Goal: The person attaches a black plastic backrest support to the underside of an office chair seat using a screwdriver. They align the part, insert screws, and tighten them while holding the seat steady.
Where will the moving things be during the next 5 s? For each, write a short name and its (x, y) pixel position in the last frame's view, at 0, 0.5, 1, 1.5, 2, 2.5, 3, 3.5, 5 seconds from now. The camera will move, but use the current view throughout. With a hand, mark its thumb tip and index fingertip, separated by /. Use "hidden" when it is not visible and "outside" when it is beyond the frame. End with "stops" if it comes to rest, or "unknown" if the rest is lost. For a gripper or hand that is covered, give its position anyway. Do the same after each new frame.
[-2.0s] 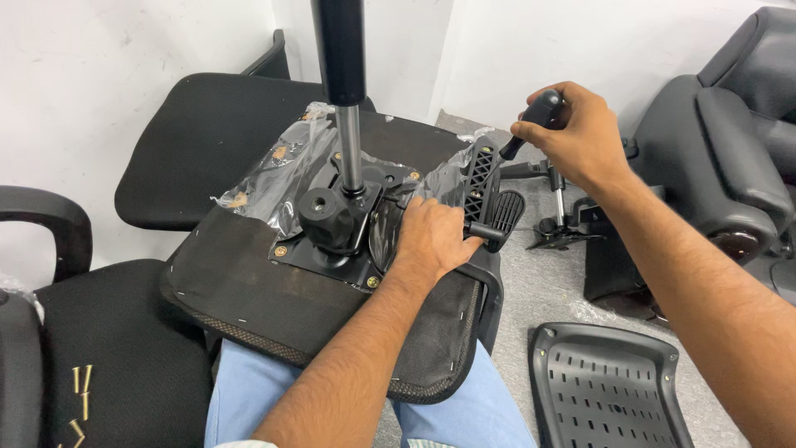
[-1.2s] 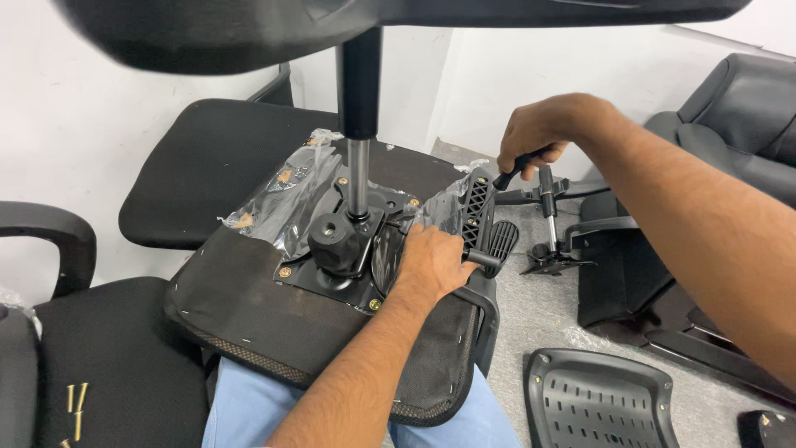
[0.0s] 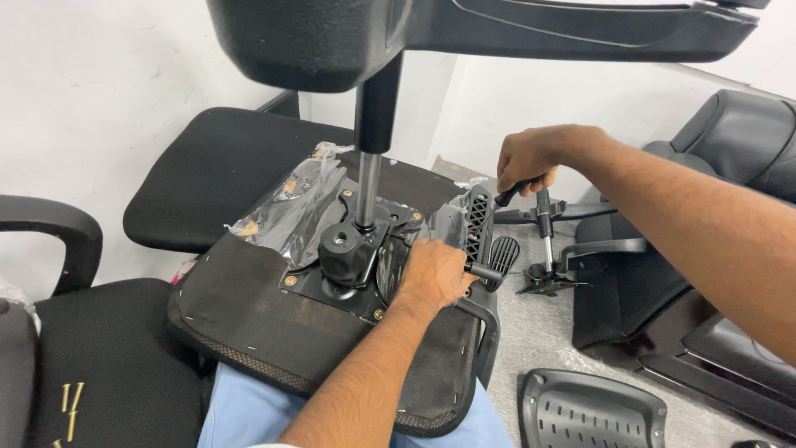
right hand: (509, 188)/(519, 196) (506, 185)/(520, 191) (510, 179)/(527, 180) (507, 180)/(523, 181) (509, 178)/(526, 180) (512, 182)/(531, 183) (515, 181)/(534, 182) (513, 182)/(533, 182) (508, 193)/(521, 189)

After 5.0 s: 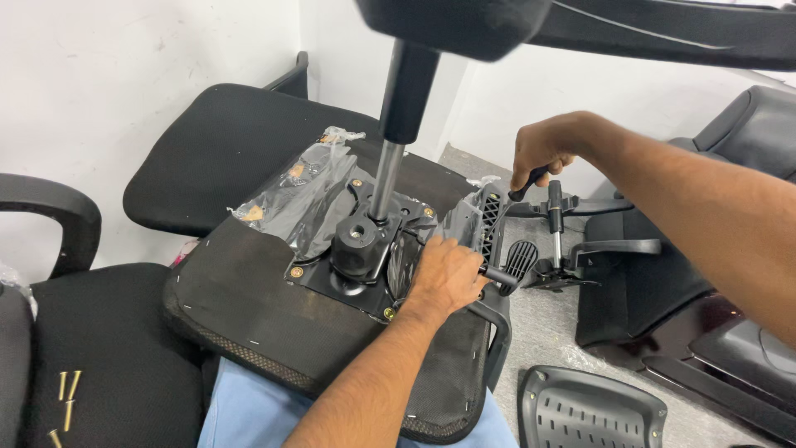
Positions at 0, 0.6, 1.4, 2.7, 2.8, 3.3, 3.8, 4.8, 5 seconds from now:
right hand: (525, 190)/(538, 186) (530, 200)/(515, 194) (534, 177)/(549, 186) (534, 190)/(513, 187) (545, 192)/(520, 186) (528, 190)/(521, 184) (527, 188)/(521, 183) (514, 196)/(524, 192) (510, 201)/(520, 193)

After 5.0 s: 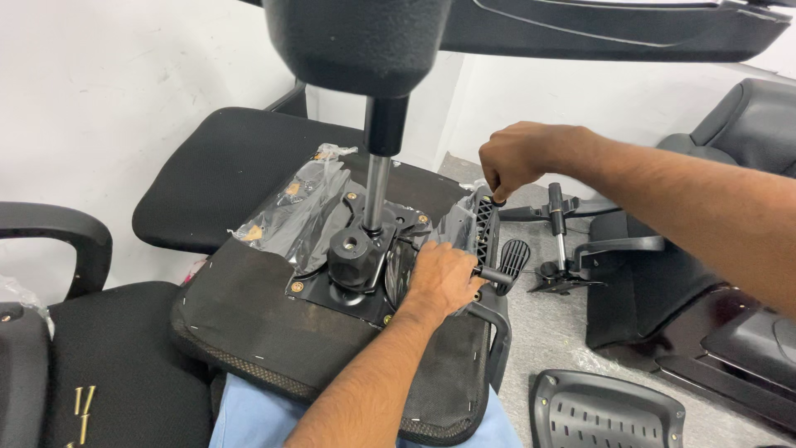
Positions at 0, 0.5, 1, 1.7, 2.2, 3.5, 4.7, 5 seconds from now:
black-handled screwdriver: (500, 195) (512, 194) (505, 196) (507, 196) (507, 193) (504, 194) (511, 198) (516, 196)
right hand: (499, 203)/(508, 195) (516, 196)/(525, 191) (509, 201)/(519, 193) (505, 189)/(524, 189) (511, 192)/(525, 190) (505, 197)/(521, 191) (516, 197)/(530, 197) (520, 199)/(535, 199)

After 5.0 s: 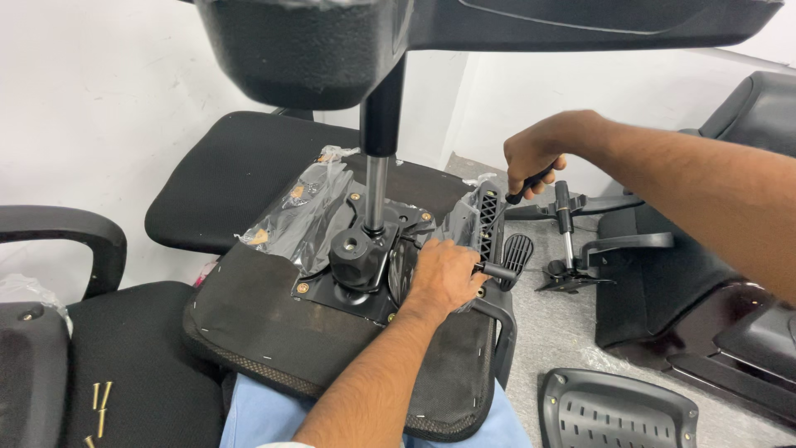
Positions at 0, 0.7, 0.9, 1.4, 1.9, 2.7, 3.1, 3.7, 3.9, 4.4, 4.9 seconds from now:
right hand: (522, 194)/(537, 195) (517, 192)/(532, 185) (520, 191)/(514, 186) (513, 195)/(526, 189) (513, 200)/(527, 185) (509, 191)/(519, 184) (513, 184)/(527, 186) (516, 188)/(529, 188) (515, 192)/(513, 185) (511, 191)/(525, 186) (512, 193)/(519, 182)

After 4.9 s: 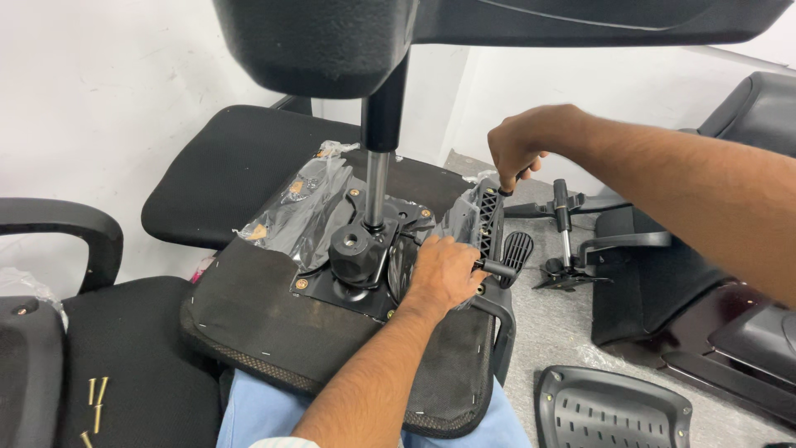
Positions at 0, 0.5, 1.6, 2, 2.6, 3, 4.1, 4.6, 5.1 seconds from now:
right hand: (514, 190)/(521, 179) (515, 188)/(532, 186) (518, 191)/(538, 187) (519, 190)/(539, 185) (521, 190)/(541, 184) (520, 192)/(541, 186) (519, 195)/(540, 187) (517, 194)/(523, 183) (523, 183)/(538, 181)

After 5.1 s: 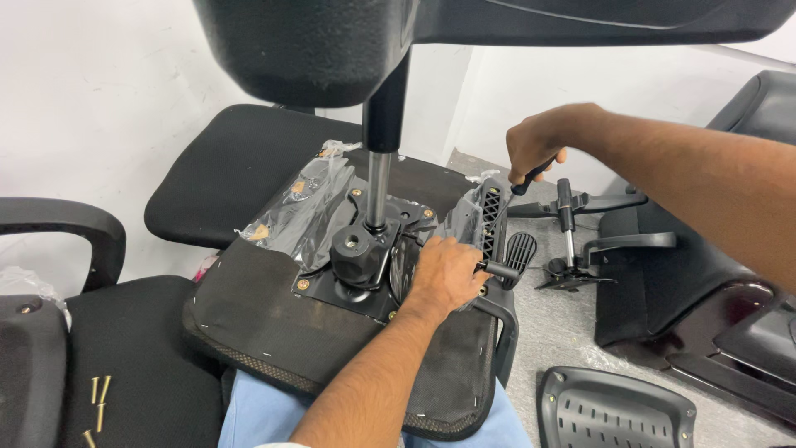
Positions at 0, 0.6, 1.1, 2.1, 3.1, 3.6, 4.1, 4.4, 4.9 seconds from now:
black-handled screwdriver: (522, 185) (516, 184) (515, 183) (519, 187) (517, 190) (510, 186) (511, 176) (498, 169) (507, 177)
right hand: (526, 183)/(541, 181) (522, 184)/(515, 178) (517, 185)/(532, 178) (519, 185)/(522, 179) (510, 190)/(534, 188) (517, 194)/(518, 182) (514, 175)/(512, 156) (493, 161)/(510, 114) (507, 171)/(517, 125)

